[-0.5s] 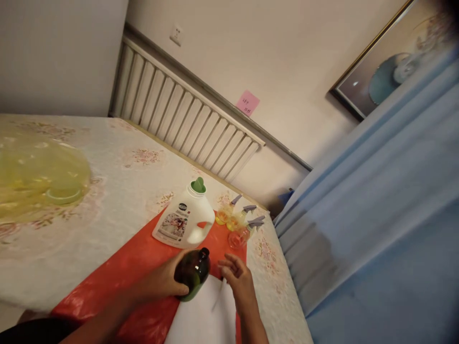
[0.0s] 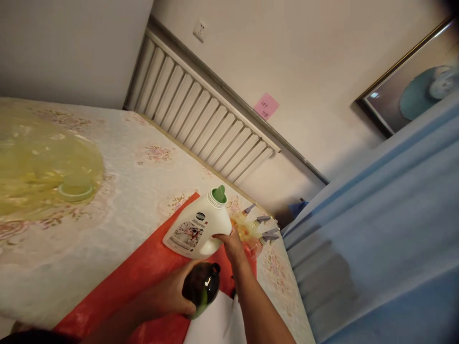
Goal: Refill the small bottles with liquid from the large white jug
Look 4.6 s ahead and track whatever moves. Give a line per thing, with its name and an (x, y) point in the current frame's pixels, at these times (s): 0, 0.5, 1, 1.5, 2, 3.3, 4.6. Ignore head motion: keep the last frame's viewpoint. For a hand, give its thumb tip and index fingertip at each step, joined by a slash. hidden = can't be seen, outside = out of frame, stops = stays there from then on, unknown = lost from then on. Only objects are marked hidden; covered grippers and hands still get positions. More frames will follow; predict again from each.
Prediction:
dark green bottle: (201, 286) (199, 286) (200, 277) (201, 278) (199, 279) (197, 280) hidden
large white jug with green spout: (199, 228) (198, 197) (263, 247) outside outside outside outside
left hand: (191, 312)/(210, 265) (190, 314)/(207, 271) (195, 300)/(208, 260) (195, 298)/(208, 258) (192, 301)/(202, 251) (192, 298)/(208, 271) unknown
right hand: (216, 232)/(218, 224) (215, 200)/(219, 198) (282, 238)/(287, 244) (315, 310)/(298, 297) (305, 324)/(285, 299) (286, 313)/(272, 294) (285, 307)/(270, 289)

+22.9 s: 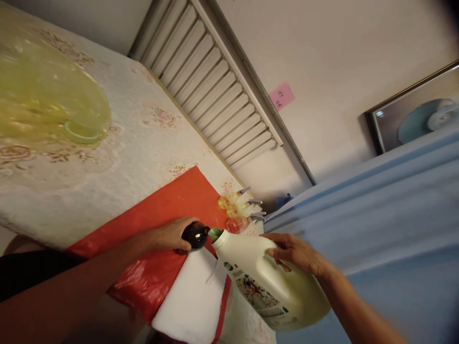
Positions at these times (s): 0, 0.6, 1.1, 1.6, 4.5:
dark green bottle: (194, 236) (194, 236) (194, 236) (194, 236) (187, 249)
large white jug with green spout: (268, 279) (268, 278) (268, 279) (268, 279) (192, 197)
left hand: (188, 249)/(202, 232) (188, 249)/(202, 231) (188, 248)/(202, 231) (188, 248)/(202, 231) (185, 264)/(199, 233)
right hand: (267, 252)/(256, 242) (266, 252)/(256, 241) (266, 251)/(257, 242) (267, 252)/(256, 242) (221, 228)/(225, 217)

